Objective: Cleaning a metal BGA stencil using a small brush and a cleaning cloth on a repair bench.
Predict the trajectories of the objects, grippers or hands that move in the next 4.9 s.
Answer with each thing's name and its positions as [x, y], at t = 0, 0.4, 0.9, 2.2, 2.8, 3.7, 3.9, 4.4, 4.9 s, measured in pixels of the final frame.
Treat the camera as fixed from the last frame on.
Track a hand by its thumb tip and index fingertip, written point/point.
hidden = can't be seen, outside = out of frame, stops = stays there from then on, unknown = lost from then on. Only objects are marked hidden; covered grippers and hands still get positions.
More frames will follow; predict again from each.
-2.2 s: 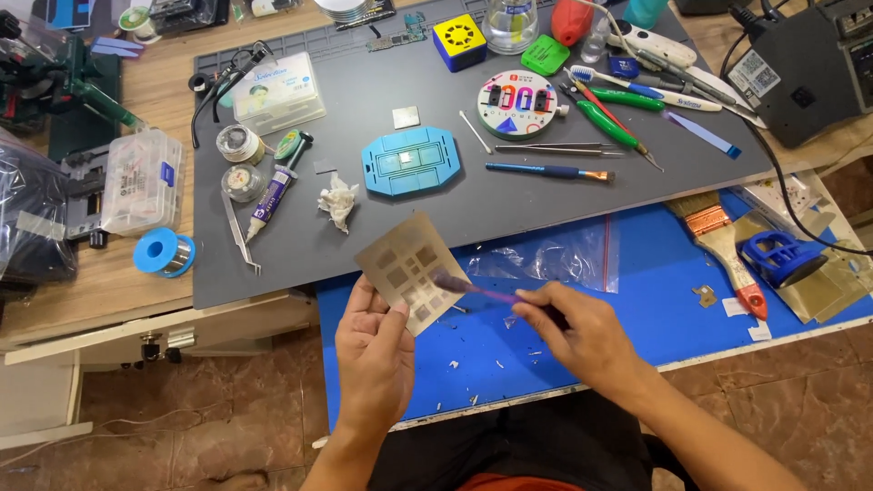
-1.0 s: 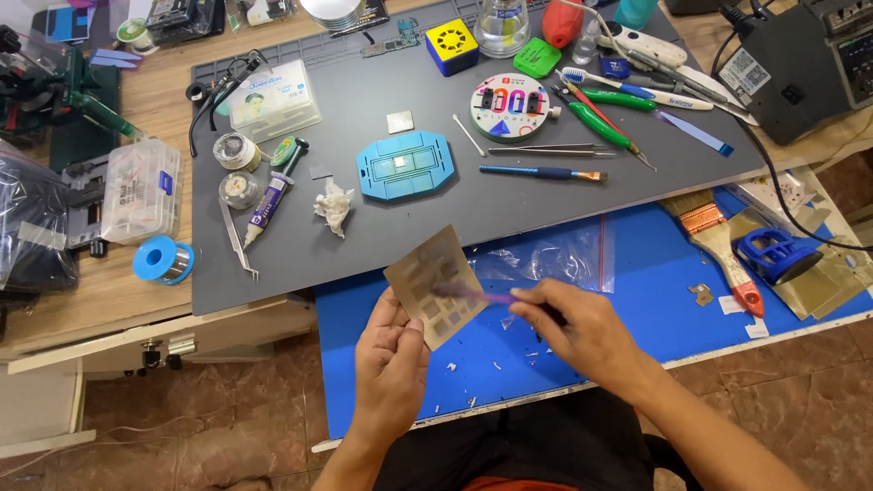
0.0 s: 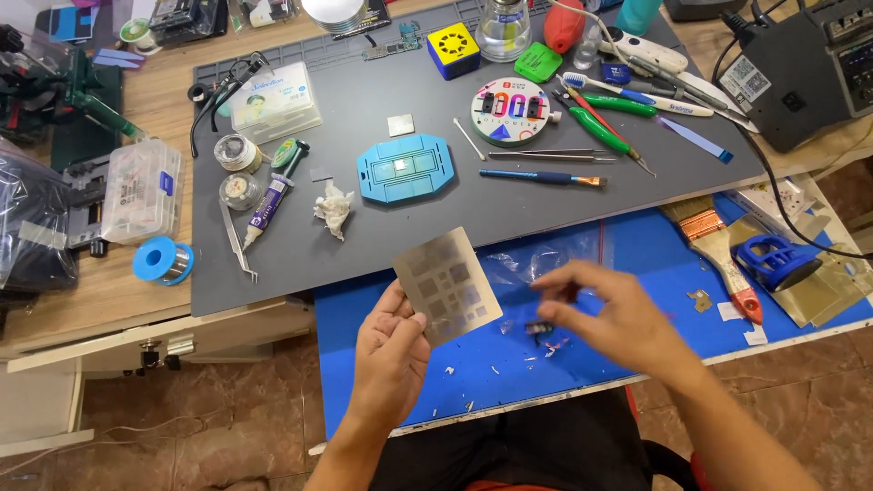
metal BGA stencil: [447, 286] [490, 262] [489, 264] [483, 267] [488, 257] [490, 256] [483, 261] [421, 294] [401, 292]
purple toothbrush: [583, 293] [642, 312] stops
crumpled white cleaning cloth: [333, 209] [333, 209] [354, 215] [425, 274] [463, 326] [457, 314] [491, 348] [477, 337] [517, 292]
left hand: [424, 313]/[428, 265] [346, 253]/[322, 206] [347, 242]/[363, 216] [413, 286]/[418, 262] [439, 313]/[439, 270] [449, 315]/[464, 295] [475, 340]/[450, 258] [441, 355]/[403, 238] [316, 270]/[402, 229]
right hand: [541, 313]/[531, 288] [526, 293]/[531, 307] [523, 292]/[527, 309] [523, 295]/[527, 309] [526, 289]/[532, 301] [528, 287]/[534, 301] [523, 292]/[529, 306] [477, 338]/[479, 324] [518, 301]/[508, 287]

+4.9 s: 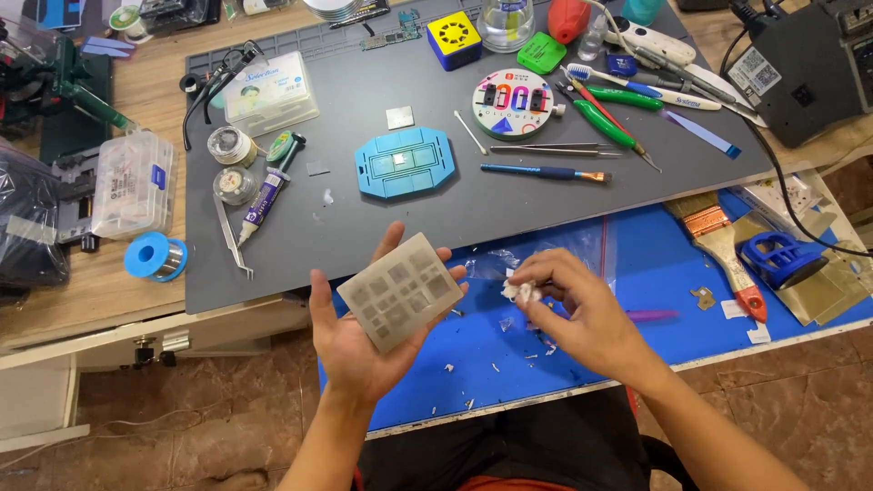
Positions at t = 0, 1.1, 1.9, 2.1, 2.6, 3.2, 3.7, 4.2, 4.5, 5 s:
metal BGA stencil: [401, 292] [410, 312] [430, 314] [440, 309] [463, 310] [454, 340] [442, 333] [423, 322] stops
crumpled white cleaning cloth: [520, 291] [455, 292] [487, 269] [421, 350] [428, 336] [469, 287] [472, 294] [470, 301] [451, 312] [461, 309]
left hand: [312, 269]/[402, 225] [365, 310]/[400, 251] [382, 306]/[423, 255] [394, 311]/[442, 260] [409, 295]/[491, 281] [414, 296]/[486, 282] [388, 288]/[463, 271] [362, 290]/[434, 257] [377, 294]/[441, 264] [384, 291]/[438, 260]
right hand: [520, 300]/[510, 285] [472, 305]/[463, 295] [497, 277]/[490, 267] [443, 359]/[427, 348] [454, 345]/[437, 332] [491, 297]/[476, 285] [487, 301]/[477, 286] [481, 312]/[479, 300] [470, 326]/[459, 316] [474, 320]/[467, 313]

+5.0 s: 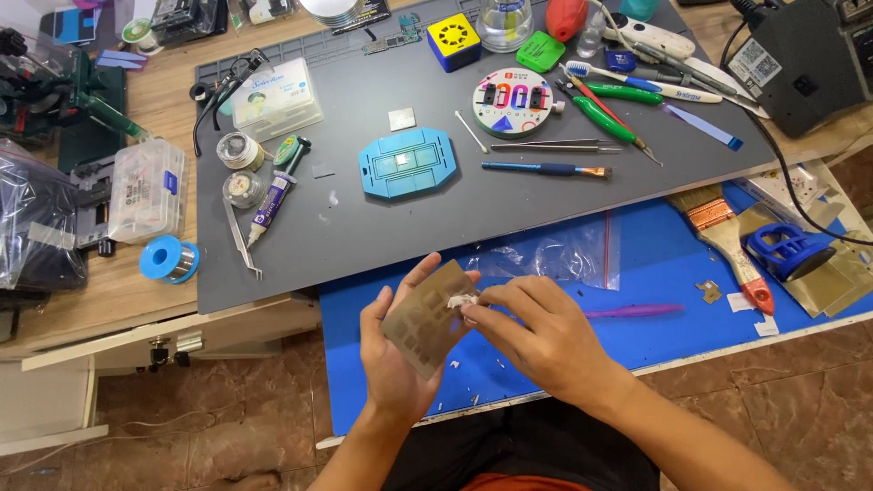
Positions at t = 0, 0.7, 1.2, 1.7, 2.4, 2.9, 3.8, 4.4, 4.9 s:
metal BGA stencil: [430, 319] [438, 314] [410, 308] [416, 313] [412, 328] [397, 322] [462, 322] [457, 358] [445, 345]
crumpled white cleaning cloth: [462, 303] [431, 358] [482, 301] [477, 312] [478, 332] [450, 319] [439, 347] [457, 315] [450, 331]
left hand: [387, 287]/[440, 257] [381, 289]/[436, 262] [348, 278]/[411, 251] [354, 279]/[417, 253] [335, 295]/[423, 264] [333, 293]/[404, 260] [426, 306]/[492, 294] [415, 299]/[488, 299] [398, 295]/[484, 297]
right hand: [476, 315]/[469, 307] [444, 371]/[436, 362] [491, 323]/[488, 304] [483, 321]/[480, 311] [467, 331]/[471, 337] [467, 336]/[459, 314] [462, 359]/[442, 344] [468, 335]/[459, 322] [458, 354]/[451, 340]

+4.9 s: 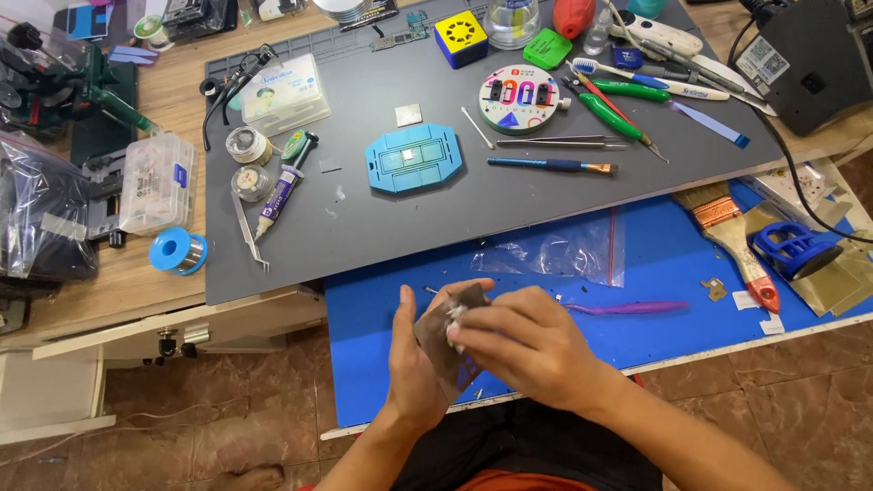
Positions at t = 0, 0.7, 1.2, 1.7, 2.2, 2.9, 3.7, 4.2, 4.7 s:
metal BGA stencil: [450, 336] [459, 342] [431, 327] [409, 316] [483, 321] [420, 327] [395, 320] [462, 266] [418, 312]
crumpled white cleaning cloth: [456, 321] [474, 297] [464, 322] [492, 366] stops
left hand: [405, 286]/[489, 289] [407, 282]/[483, 288] [380, 279]/[455, 268] [342, 277]/[418, 255] [415, 302]/[466, 289] [361, 272]/[436, 260] [328, 281]/[400, 250] [278, 276]/[333, 330] [361, 268]/[403, 238]
right hand: [463, 344]/[456, 330] [482, 311]/[472, 301] [469, 340]/[465, 325] [507, 312]/[500, 290] [384, 473]/[336, 366] outside/[327, 420] [464, 314]/[465, 333] [519, 295]/[513, 301] [437, 378]/[435, 362]

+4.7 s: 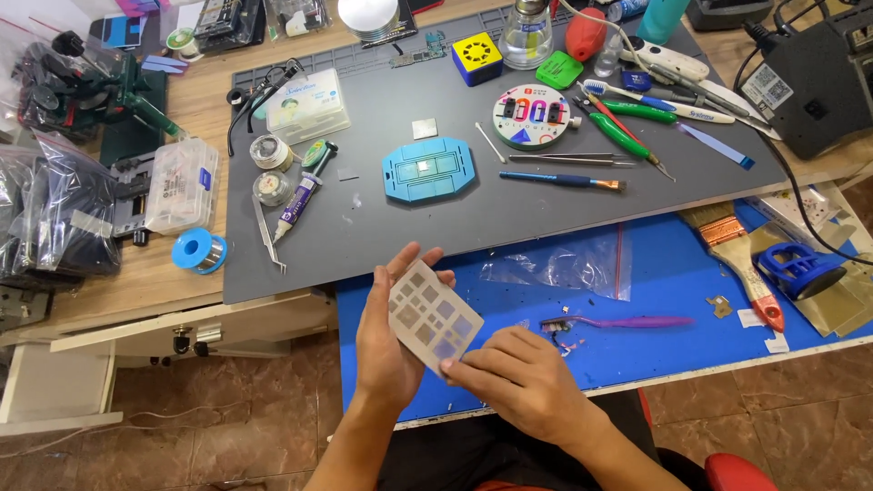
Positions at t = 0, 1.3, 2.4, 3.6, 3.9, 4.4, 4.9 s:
metal BGA stencil: [431, 316] [449, 319] [412, 320] [408, 324] [404, 323] [475, 275] [474, 286]
left hand: [378, 272]/[418, 245] [374, 285]/[435, 251] [337, 272]/[419, 239] [339, 268]/[408, 244] [334, 265]/[401, 242] [352, 271]/[363, 256] [465, 334]/[430, 254]
right hand: [448, 381]/[447, 365] outside/[354, 358] [400, 446]/[392, 434] outside/[354, 484] [460, 350]/[460, 334] [521, 303]/[521, 296] [525, 309]/[522, 300]

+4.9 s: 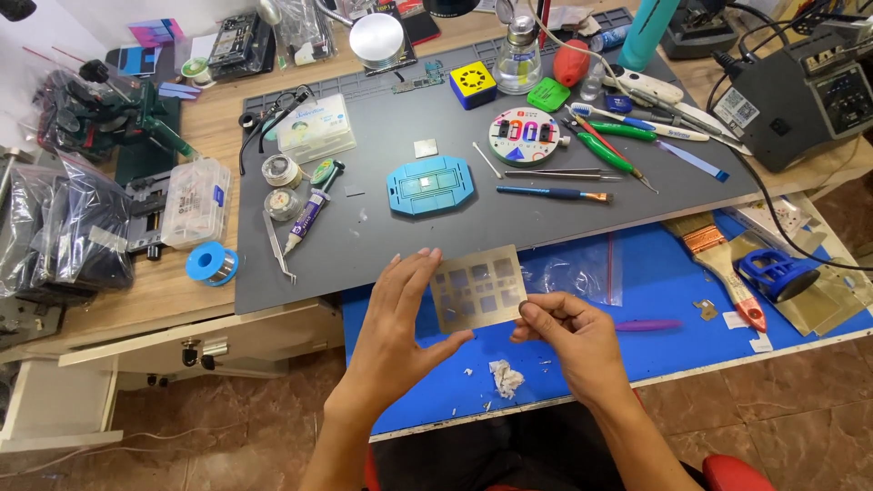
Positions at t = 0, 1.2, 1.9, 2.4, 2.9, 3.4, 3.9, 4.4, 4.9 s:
metal BGA stencil: [477, 288] [429, 207] [439, 174] [448, 190] [456, 185] [489, 160] [492, 159] stops
light blue octagonal chip holder: [430, 185] [430, 185] [430, 185] [430, 185] [430, 185] [435, 191] [432, 207] stops
blue-lined pull-out drawer: [608, 319] [590, 277] [569, 262] stops
left hand: [471, 332]/[438, 255] [425, 250]/[386, 182] [428, 207]/[402, 143] [381, 178]/[372, 150] [384, 180]/[378, 178] [434, 213]/[410, 149] [436, 229]/[408, 172] [441, 219]/[417, 179] [422, 211]/[423, 191]
right hand: [526, 310]/[523, 302] [547, 327]/[558, 323] [486, 186]/[478, 179] [488, 195]/[486, 179] [502, 189]/[498, 185] [528, 172]/[524, 171] [532, 172]/[528, 169] stops

